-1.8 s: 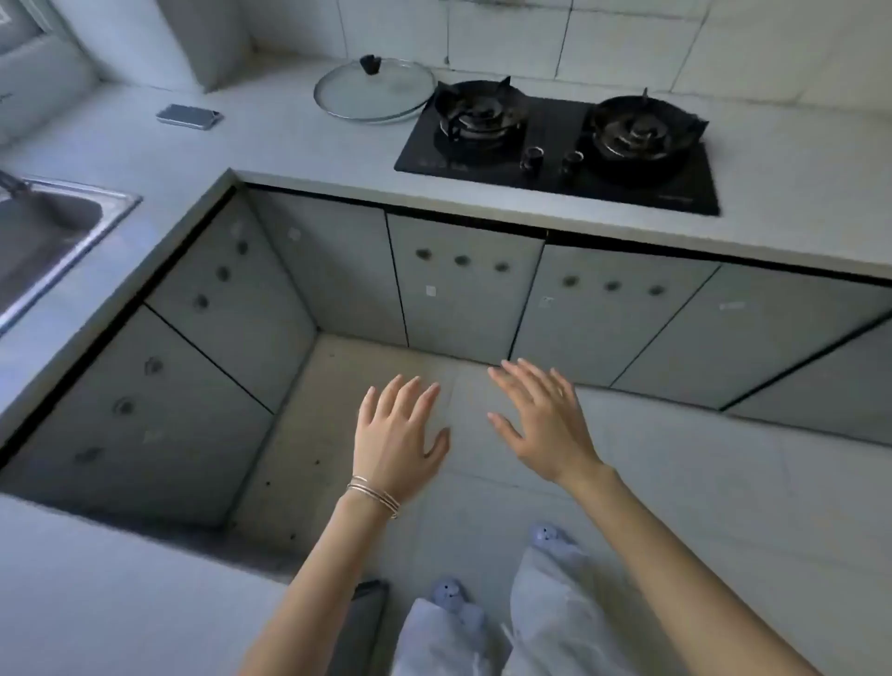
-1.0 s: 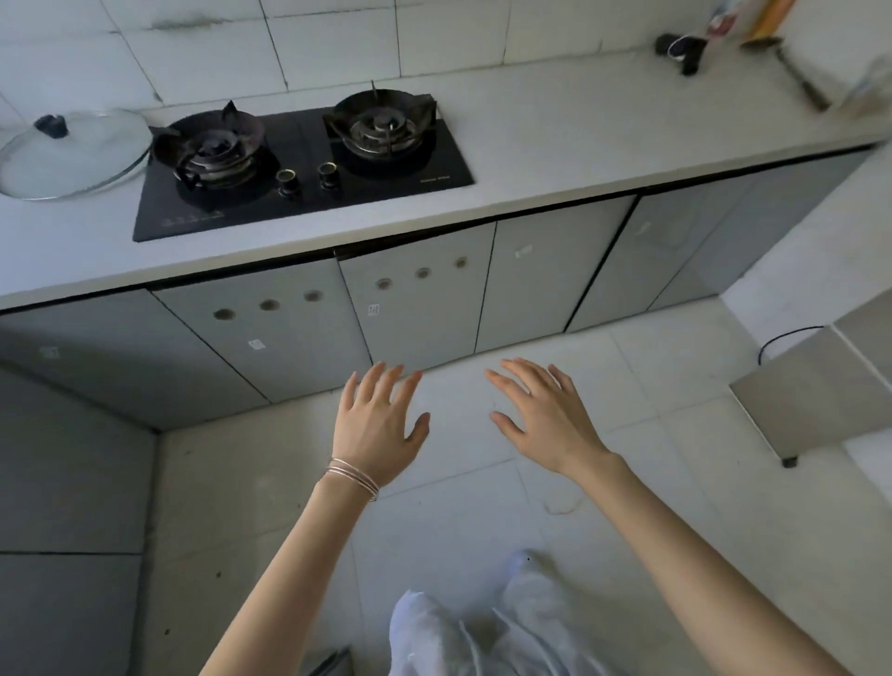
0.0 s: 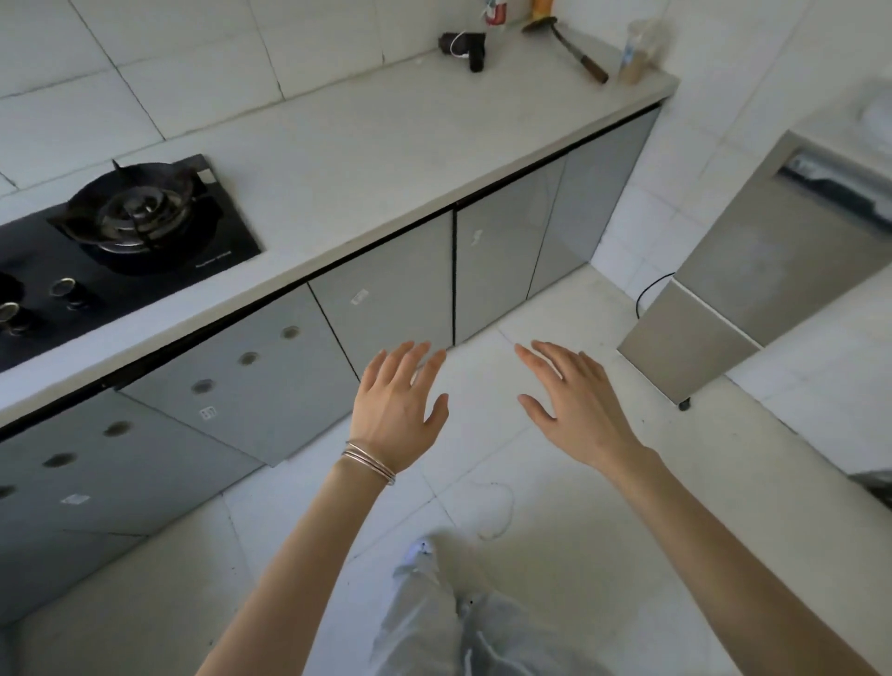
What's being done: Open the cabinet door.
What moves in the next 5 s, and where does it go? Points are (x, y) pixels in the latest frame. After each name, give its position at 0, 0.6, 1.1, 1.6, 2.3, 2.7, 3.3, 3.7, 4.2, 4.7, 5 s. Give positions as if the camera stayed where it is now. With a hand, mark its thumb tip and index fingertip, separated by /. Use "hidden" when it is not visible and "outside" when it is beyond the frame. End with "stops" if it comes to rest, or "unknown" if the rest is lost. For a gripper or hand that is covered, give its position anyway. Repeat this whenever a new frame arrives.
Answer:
left hand: (442, 395)/(437, 361) (480, 281)/(481, 260) (505, 255)/(507, 240) (567, 222)/(559, 210) (486, 234)/(471, 226) (445, 222)/(435, 215) (460, 187)/(453, 181) (464, 199)/(455, 178) (461, 215)/(451, 190) (462, 224)/(450, 185) (465, 223)/(450, 187)
right hand: (525, 392)/(524, 352) (554, 289)/(559, 265) (571, 264)/(578, 242) (623, 229)/(623, 201) (536, 204)/(521, 192) (505, 210)/(495, 186) (499, 178)/(489, 157) (510, 176)/(498, 160) (498, 189)/(487, 173) (482, 193)/(483, 196) (469, 201)/(471, 201)

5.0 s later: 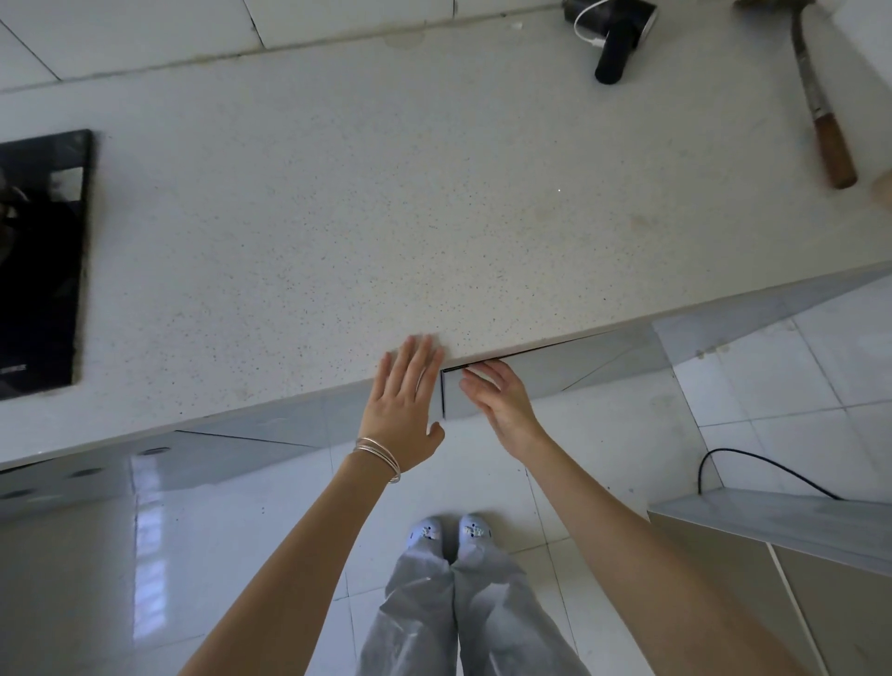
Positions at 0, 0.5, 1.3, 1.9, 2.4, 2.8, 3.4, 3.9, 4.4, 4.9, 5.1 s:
grey cabinet door with black frame (right-hinged): (527, 374) (566, 378) (613, 436) (675, 432) (648, 425) stops
grey cabinet door with black frame (left-hinged): (307, 421) (307, 421) (307, 421) (307, 421) (307, 421) (307, 421) (307, 421) (327, 417) (335, 422) (320, 458) (313, 473)
left hand: (434, 426)/(433, 352) (426, 438)/(435, 370) (549, 542)/(540, 486) (657, 596)/(631, 535) (564, 540)/(547, 478) (484, 489)/(460, 439) (411, 374)/(376, 382) (427, 362)/(392, 359) (436, 391)/(393, 396) (417, 496)/(384, 506) (396, 545)/(366, 556)
right hand: (459, 386)/(474, 365) (490, 434)/(498, 429) (647, 575)/(667, 553) (819, 587)/(844, 536) (685, 459)/(687, 389) (549, 398)/(535, 338) (463, 361)/(432, 310) (464, 359)/(432, 310) (465, 360)/(434, 312) (460, 430)/(415, 388) (440, 486)/(389, 447)

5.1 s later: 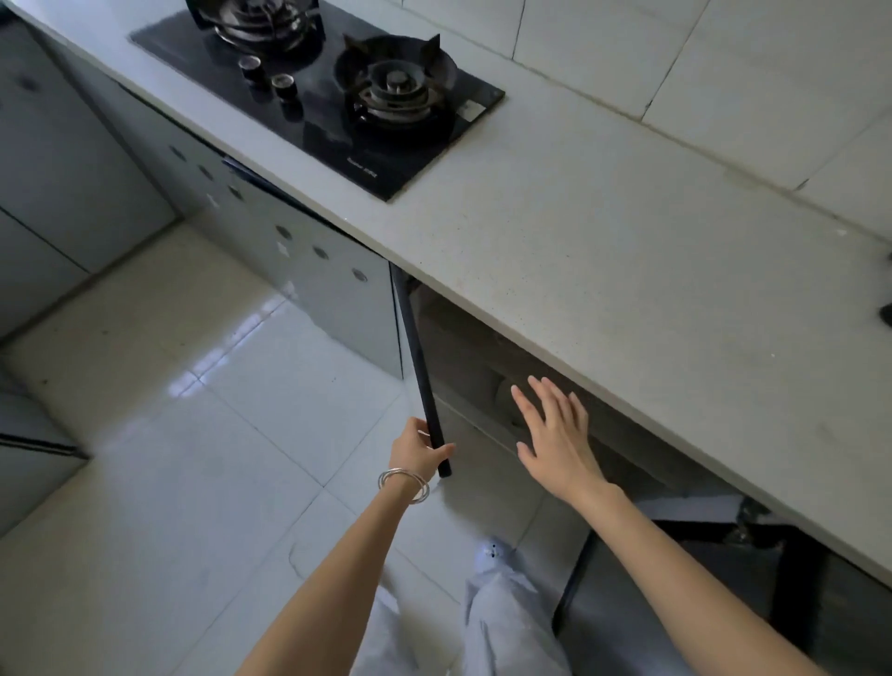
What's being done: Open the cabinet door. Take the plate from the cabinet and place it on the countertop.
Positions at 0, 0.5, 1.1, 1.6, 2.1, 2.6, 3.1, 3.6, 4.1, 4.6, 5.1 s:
grey cabinet door with black frame (left-hinged): (420, 374) (366, 376) (326, 377) (321, 364) stops
stacked scalloped plates with blue flowers: hidden (514, 336) (514, 336) (514, 336) (514, 336) (514, 336) (514, 336) (517, 332) (510, 367) stops
left hand: (455, 447)/(432, 435) (315, 452)/(313, 415) (242, 409)/(241, 372) (348, 420)/(365, 378) (474, 430)/(479, 394) (488, 391)/(488, 366) (491, 370)/(493, 344) (487, 359)/(491, 333) (487, 368)/(488, 341) (500, 361)/(499, 335) (498, 368)/(496, 336)
right hand: (519, 439)/(517, 384) (413, 477)/(420, 420) (409, 478)/(424, 418) (477, 472)/(514, 422) (534, 460)/(559, 415) (520, 410)/(538, 384) (517, 374)/(535, 355) (524, 352)/(524, 345) (520, 384)/(520, 376) (523, 376)/(548, 356) (526, 375)/(552, 354)

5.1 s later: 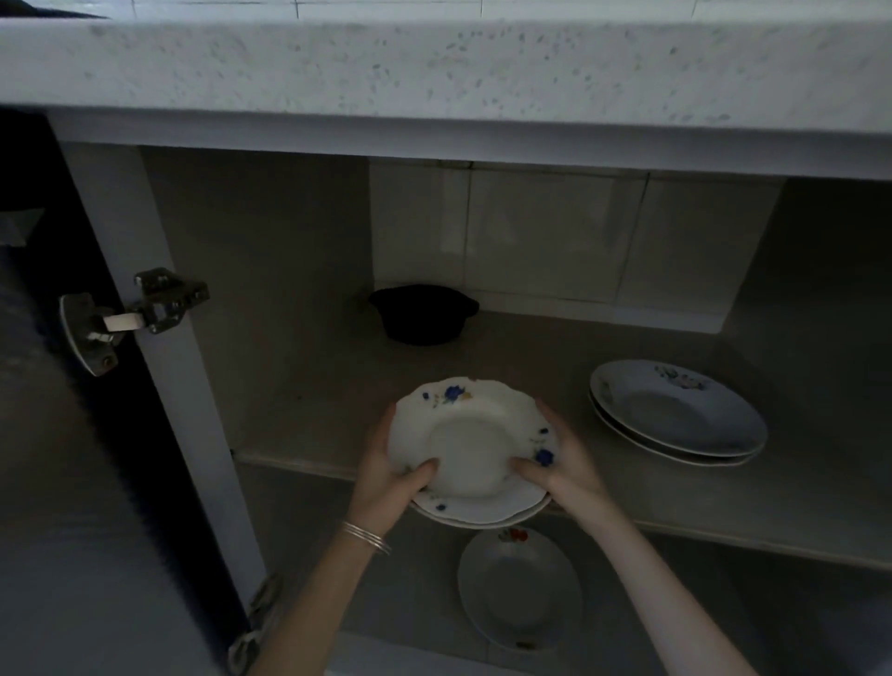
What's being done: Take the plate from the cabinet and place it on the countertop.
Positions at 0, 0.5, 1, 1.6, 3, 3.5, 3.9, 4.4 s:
stacked scalloped plates with blue flowers: (471, 452) (484, 565) hidden hidden hidden hidden hidden hidden
left hand: (443, 463)/(411, 404) (407, 588)/(326, 481) unknown
right hand: (505, 464)/(528, 401) (560, 616)/(593, 477) unknown

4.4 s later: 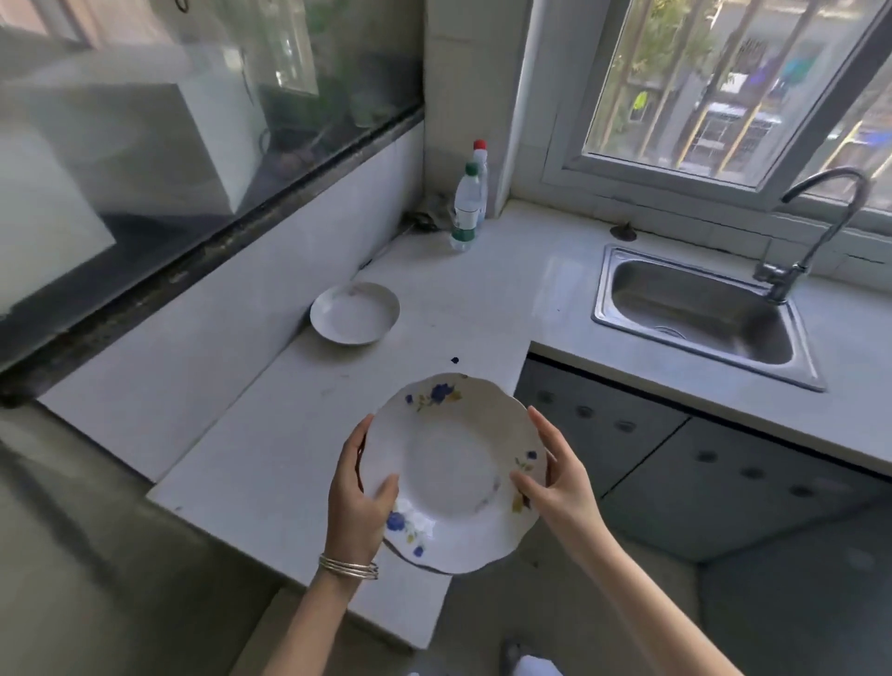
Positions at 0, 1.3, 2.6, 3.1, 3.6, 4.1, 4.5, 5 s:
stacked scalloped plates with blue flowers: (452, 471) (358, 303) (365, 300) (365, 300) hidden hidden hidden hidden
left hand: (398, 476)/(373, 418) (334, 317)/(307, 298) (343, 323)/(314, 325) (407, 549)/(354, 579) outside outside unknown
right hand: (513, 476)/(528, 411) (385, 287)/(370, 266) (369, 275)/(349, 265) (395, 444)/(347, 435) outside outside unknown

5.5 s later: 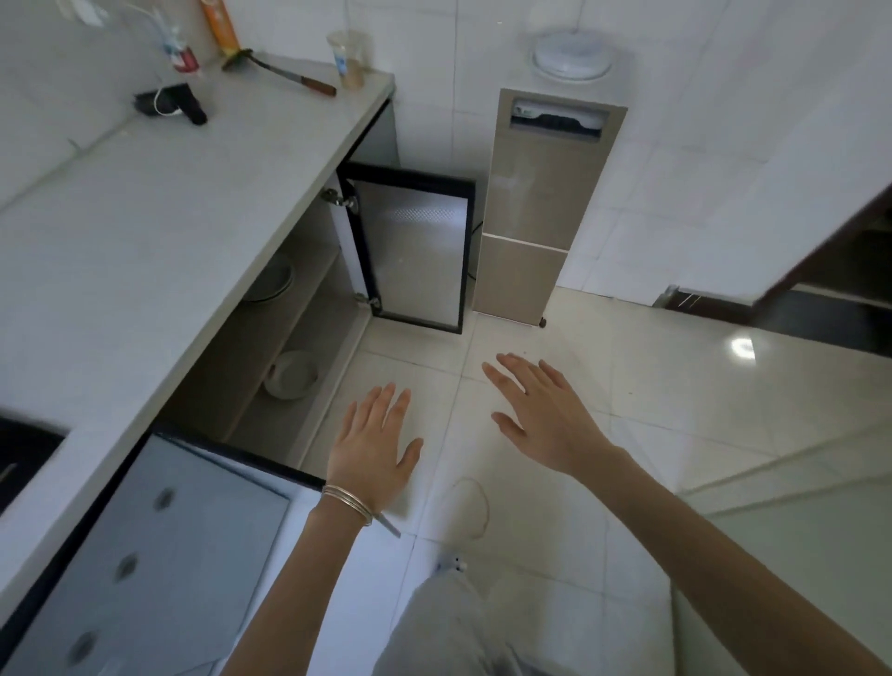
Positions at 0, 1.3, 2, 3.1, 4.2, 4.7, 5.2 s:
stacked white plates with pink flowers: (268, 279) (268, 279) (268, 279) (268, 279) (294, 282) (286, 287) (296, 288)
left hand: (419, 435)/(402, 391) (425, 246)/(401, 244) (350, 218)/(333, 217) (301, 304)/(284, 300) (308, 297)/(293, 300) (285, 296)/(258, 294) (300, 297)/(270, 297)
right hand: (497, 414)/(491, 364) (448, 218)/(423, 198) (367, 199)/(347, 190) (311, 282)/(296, 271) (316, 285)/(307, 283) (301, 277)/(287, 264) (309, 279)/(296, 258)

